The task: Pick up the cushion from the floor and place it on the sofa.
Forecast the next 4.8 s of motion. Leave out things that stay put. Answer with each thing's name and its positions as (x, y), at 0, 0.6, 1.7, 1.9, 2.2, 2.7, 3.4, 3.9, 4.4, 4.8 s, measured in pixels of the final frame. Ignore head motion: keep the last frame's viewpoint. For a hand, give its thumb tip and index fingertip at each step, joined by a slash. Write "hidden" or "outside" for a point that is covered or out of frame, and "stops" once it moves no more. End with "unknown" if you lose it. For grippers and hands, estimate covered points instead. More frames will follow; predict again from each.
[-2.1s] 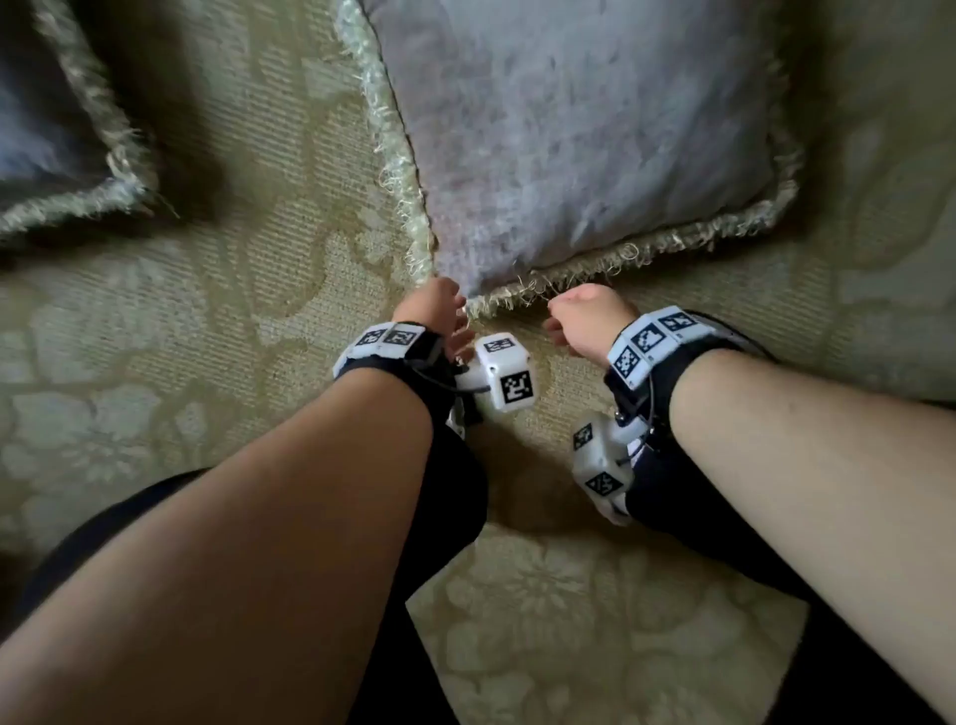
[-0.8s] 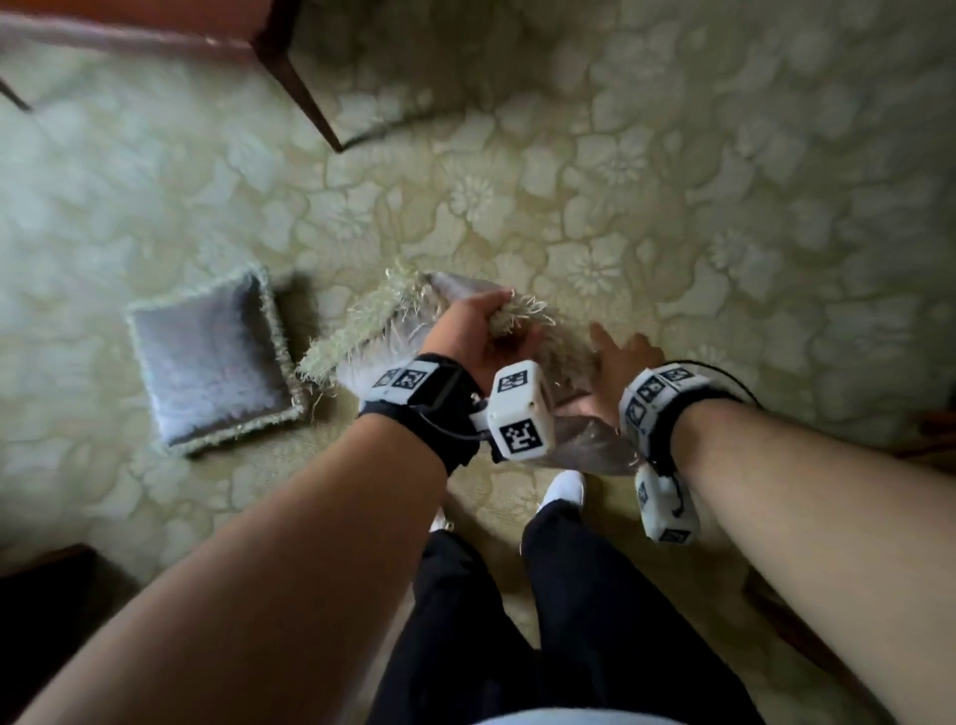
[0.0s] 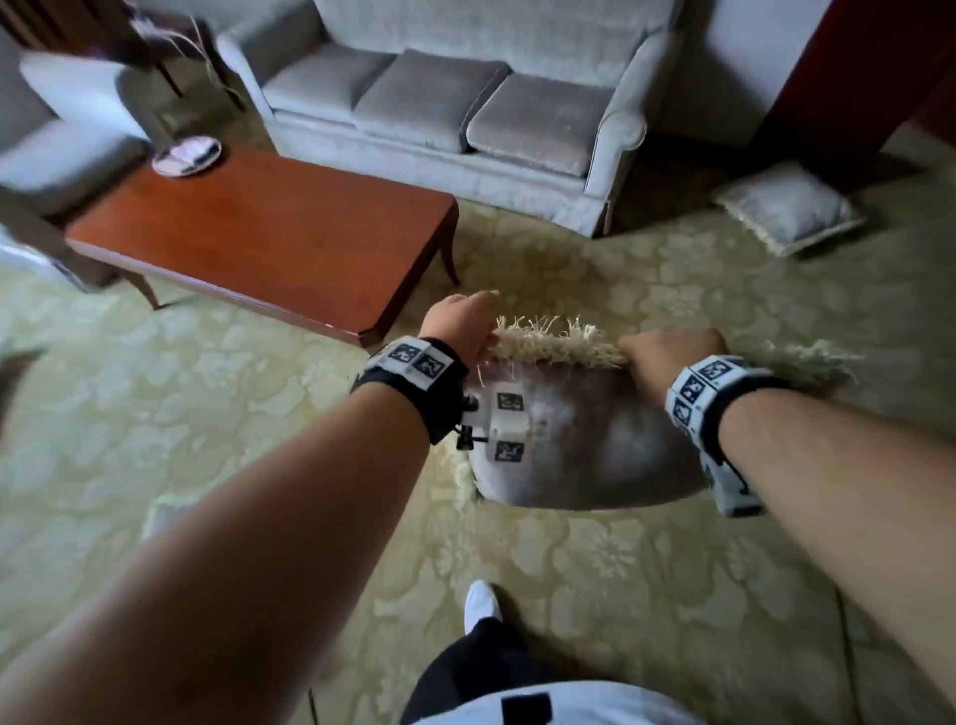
grey fringed velvet cushion: (590, 426) (655, 236) (595, 20) (577, 18) (545, 1) outside outside outside outside outside
left hand: (501, 293)/(498, 313) (656, 186)/(637, 170) outside outside outside outside outside outside outside outside
right hand: (638, 352)/(626, 358) (673, 170)/(675, 176) outside outside outside outside outside outside outside outside

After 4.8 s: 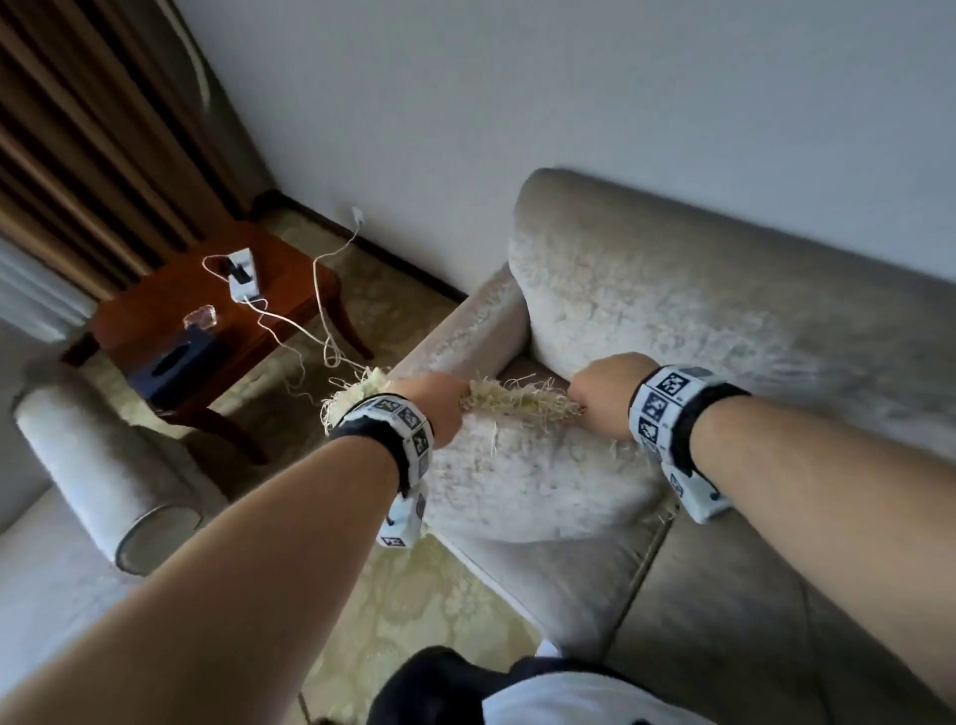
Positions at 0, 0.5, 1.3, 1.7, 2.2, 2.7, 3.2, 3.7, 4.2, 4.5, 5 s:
grey fringed velvet cushion: (530, 471) (562, 419) (585, 366) (597, 345) stops
left hand: (442, 406)/(461, 405) (526, 333)/(538, 345) (554, 287)/(571, 300) (578, 309)/(571, 312) (555, 394)/(549, 396) (589, 268)/(589, 231) (563, 378)/(551, 382) (585, 281)/(591, 244) (602, 313)/(606, 305) (638, 386)/(645, 380) (824, 667)/(833, 637)
right hand: (576, 410)/(603, 415) (625, 379)/(632, 390) (655, 326)/(641, 328) (638, 324)/(642, 339) (589, 403)/(591, 418) (653, 291)/(669, 262) (593, 378)/(590, 382) (649, 314)/(666, 281) (646, 328)/(670, 302) (657, 412)/(681, 394) (851, 711)/(919, 705)

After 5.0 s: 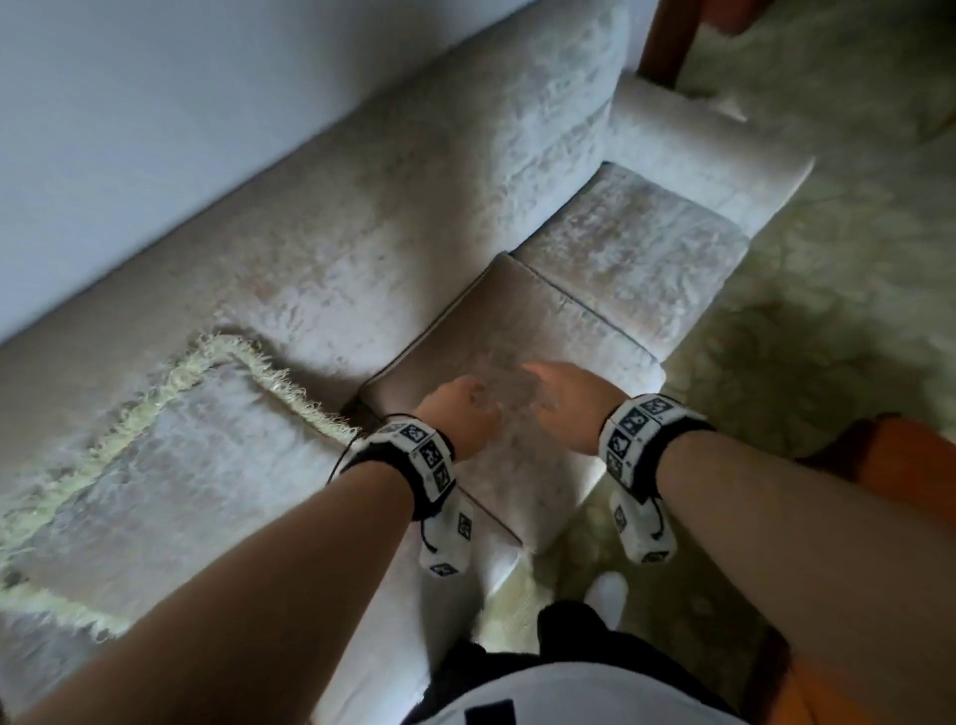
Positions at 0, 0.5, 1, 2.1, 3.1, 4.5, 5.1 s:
left hand: (504, 405)/(486, 387) (796, 333)/(774, 323) (921, 203)/(901, 207) outside outside outside outside
right hand: (529, 401)/(523, 358) (823, 332)/(808, 312) (950, 207)/(936, 203) outside outside outside outside

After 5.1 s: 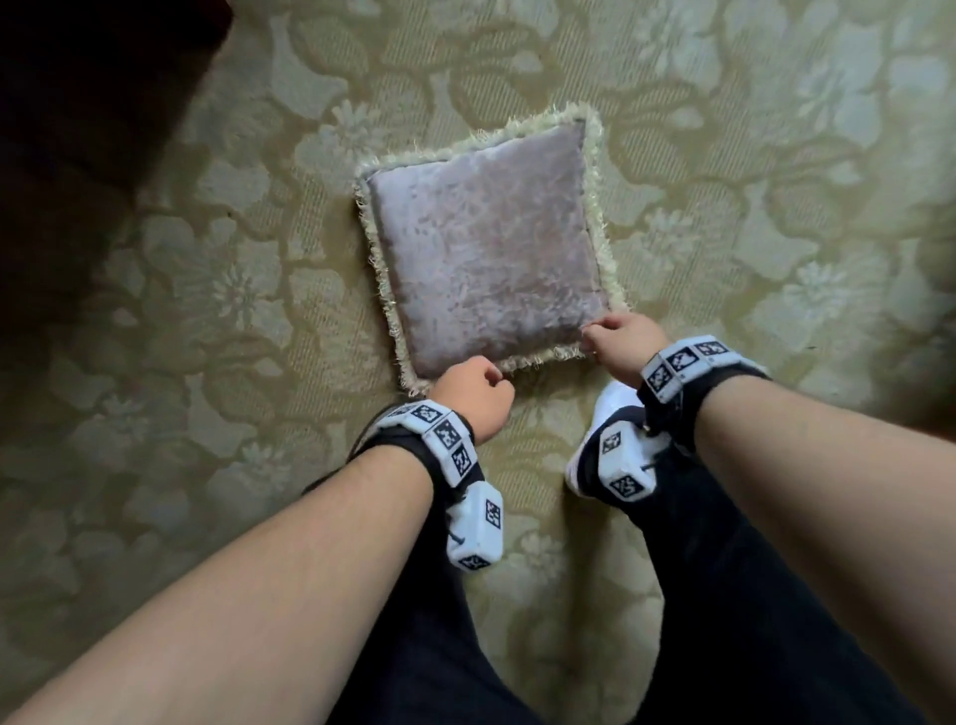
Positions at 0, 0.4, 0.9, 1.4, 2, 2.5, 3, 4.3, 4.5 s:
grey fringed velvet cushion: (487, 248) (487, 248) (498, 256) (511, 249) (865, 437) hidden hidden hidden hidden
left hand: (508, 380)/(506, 382) (498, 362)/(499, 370) (498, 364)/(494, 375) (509, 379)/(455, 317) (778, 395)/(775, 436) unknown
right hand: (586, 332)/(578, 345) (533, 356)/(533, 367) (519, 341)/(530, 342) (517, 299)/(526, 298) outside unknown

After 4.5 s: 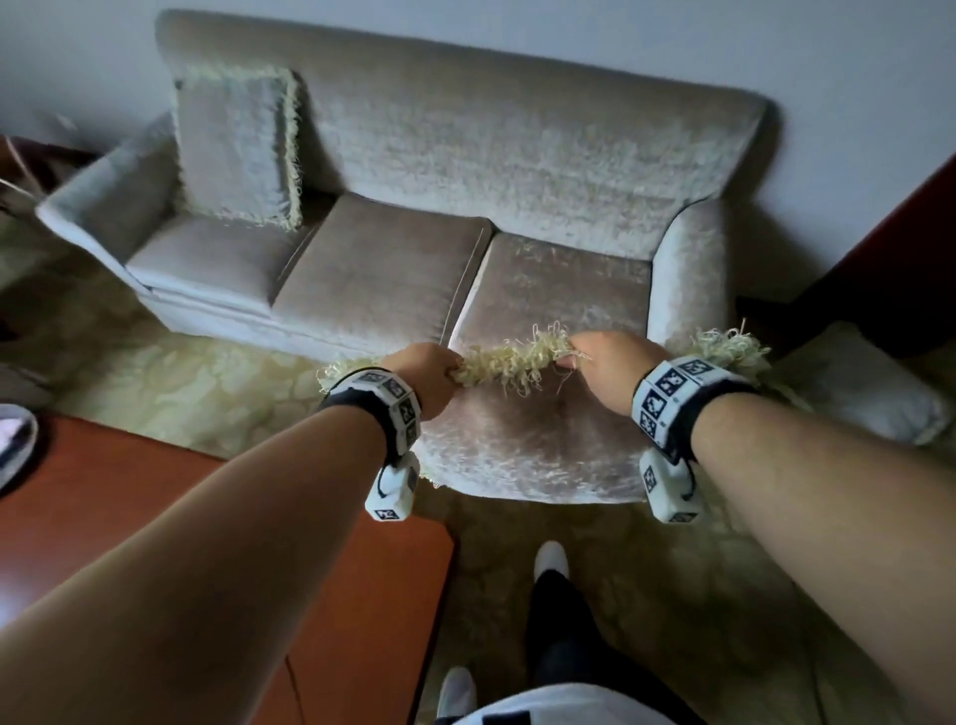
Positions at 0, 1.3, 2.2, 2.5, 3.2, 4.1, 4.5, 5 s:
grey fringed velvet cushion: (538, 426) (401, 199) (375, 162) (374, 154) (393, 157) stops
left hand: (448, 379)/(453, 393) (337, 118)/(346, 126) (323, 87)/(331, 97) (329, 76)/(324, 76) (370, 101)/(368, 108) (369, 123)/(369, 134) (370, 145)/(371, 156) (351, 103)/(349, 108)
right hand: (579, 352)/(576, 362) (419, 105)/(417, 118) (387, 91)/(391, 103) (387, 80)/(393, 90) (407, 104)/(414, 113) (386, 110)/(389, 124) (391, 152)/(392, 159) (401, 108)/(412, 94)

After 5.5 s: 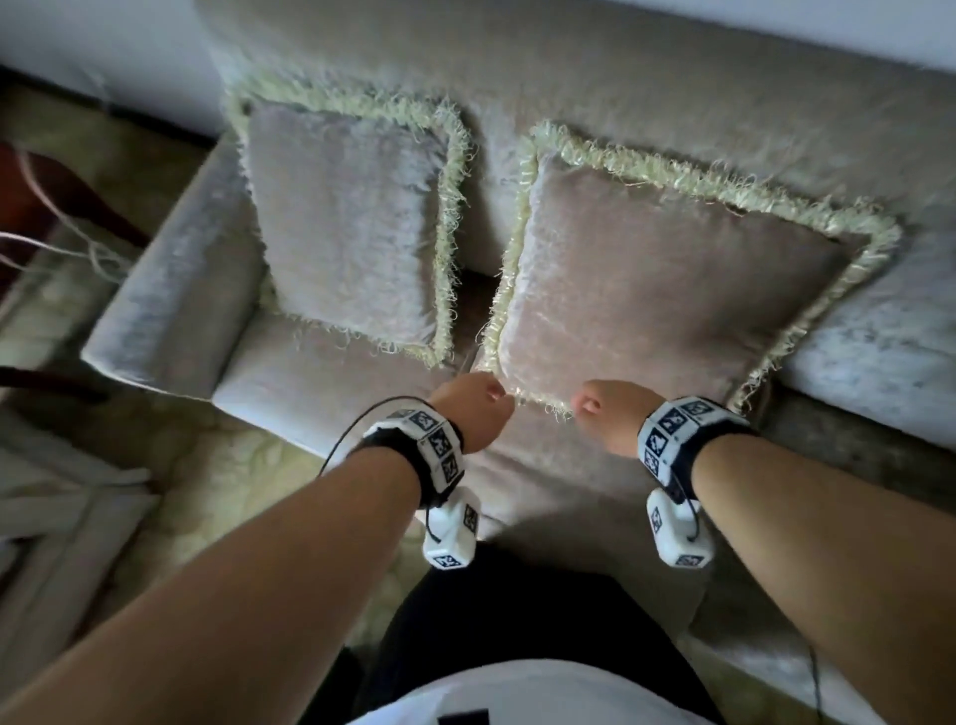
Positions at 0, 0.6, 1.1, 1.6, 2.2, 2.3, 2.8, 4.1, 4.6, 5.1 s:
left hand: (515, 395)/(508, 404) (150, 550)/(145, 576) outside outside outside outside outside outside outside outside
right hand: (583, 406)/(582, 419) (231, 506)/(252, 510) outside outside outside outside outside outside outside outside

